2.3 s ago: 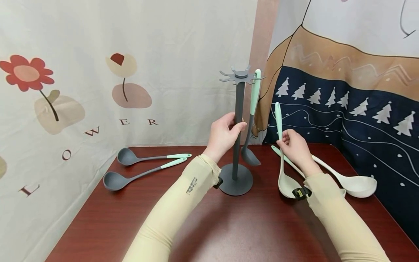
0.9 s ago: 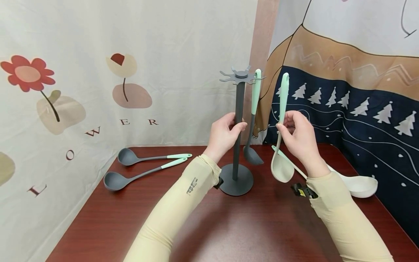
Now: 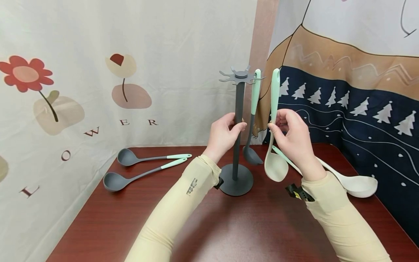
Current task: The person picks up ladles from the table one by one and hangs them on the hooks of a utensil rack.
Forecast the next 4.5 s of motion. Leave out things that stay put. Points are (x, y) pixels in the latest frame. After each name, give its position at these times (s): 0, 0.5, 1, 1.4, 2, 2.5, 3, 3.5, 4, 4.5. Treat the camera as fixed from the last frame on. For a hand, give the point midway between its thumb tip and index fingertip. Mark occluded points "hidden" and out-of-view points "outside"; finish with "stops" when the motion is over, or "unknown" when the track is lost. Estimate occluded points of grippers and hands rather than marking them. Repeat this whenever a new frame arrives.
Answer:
cream ladle with mint handle: (272, 128) (269, 129) (267, 129) (265, 131) (260, 133) (258, 132) (256, 131) (252, 114) stops
left hand: (240, 123) (240, 124) (239, 123) (239, 123) (239, 124) (239, 124) (239, 125) (237, 123) (233, 116) (233, 115)
right hand: (267, 122) (264, 123) (260, 122) (258, 123) (254, 126) (252, 126) (253, 127) (262, 131) (270, 132) (271, 138)

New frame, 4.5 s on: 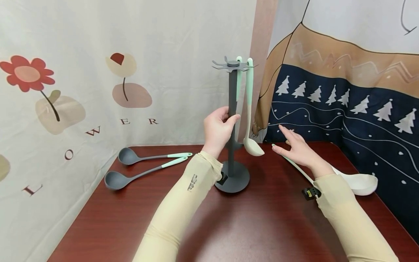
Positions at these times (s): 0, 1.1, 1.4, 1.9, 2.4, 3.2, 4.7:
gray utensil rack: (232, 125) (234, 128) (236, 129) stops
right hand: (271, 136) (273, 152) (274, 153) (276, 154) (278, 155) (281, 158) (293, 169)

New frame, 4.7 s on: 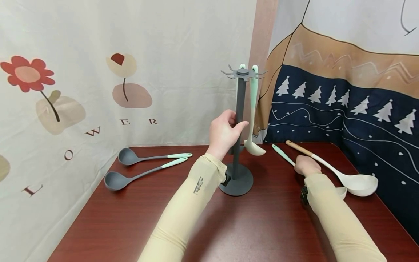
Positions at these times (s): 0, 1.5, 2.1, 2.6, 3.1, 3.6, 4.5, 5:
cream ladle with mint handle: (301, 170) (293, 157) (291, 153) (288, 147) (284, 136) (283, 125) (273, 120) (270, 120)
right hand: (293, 170) (286, 155) (284, 149) (282, 142) (279, 133) (277, 125) (269, 121) (265, 122)

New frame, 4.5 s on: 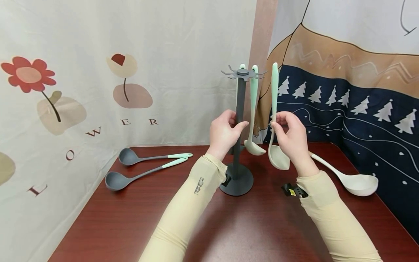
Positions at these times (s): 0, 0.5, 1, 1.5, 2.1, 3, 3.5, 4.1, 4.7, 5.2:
cream ladle with mint handle: (274, 120) (270, 121) (267, 122) (264, 123) stops
right hand: (269, 121) (265, 122) (261, 123) (258, 125) (259, 125) (264, 133) (270, 136) (281, 141) (290, 145) (297, 148)

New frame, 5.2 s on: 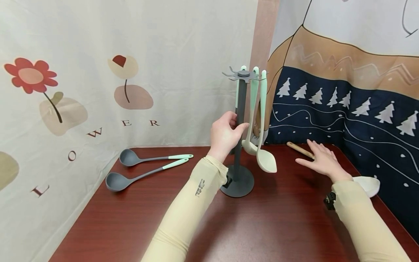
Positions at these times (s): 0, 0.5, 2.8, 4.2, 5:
white ladle with wooden handle: (331, 167) (331, 167) (330, 167) (313, 145) (305, 133)
right hand: (298, 150) (303, 153) (321, 167) (303, 145) (293, 137)

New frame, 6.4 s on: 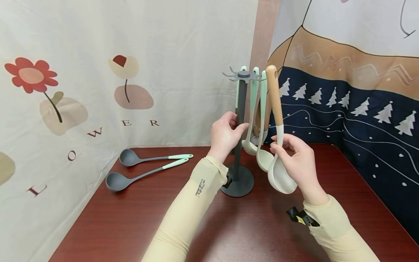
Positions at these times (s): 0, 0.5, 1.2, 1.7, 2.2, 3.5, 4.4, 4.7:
white ladle with wooden handle: (280, 135) (275, 137) (269, 138) (266, 137) (263, 135) stops
right hand: (267, 142) (262, 144) (256, 146) (254, 144) (249, 142) (270, 86) (262, 72) (259, 74)

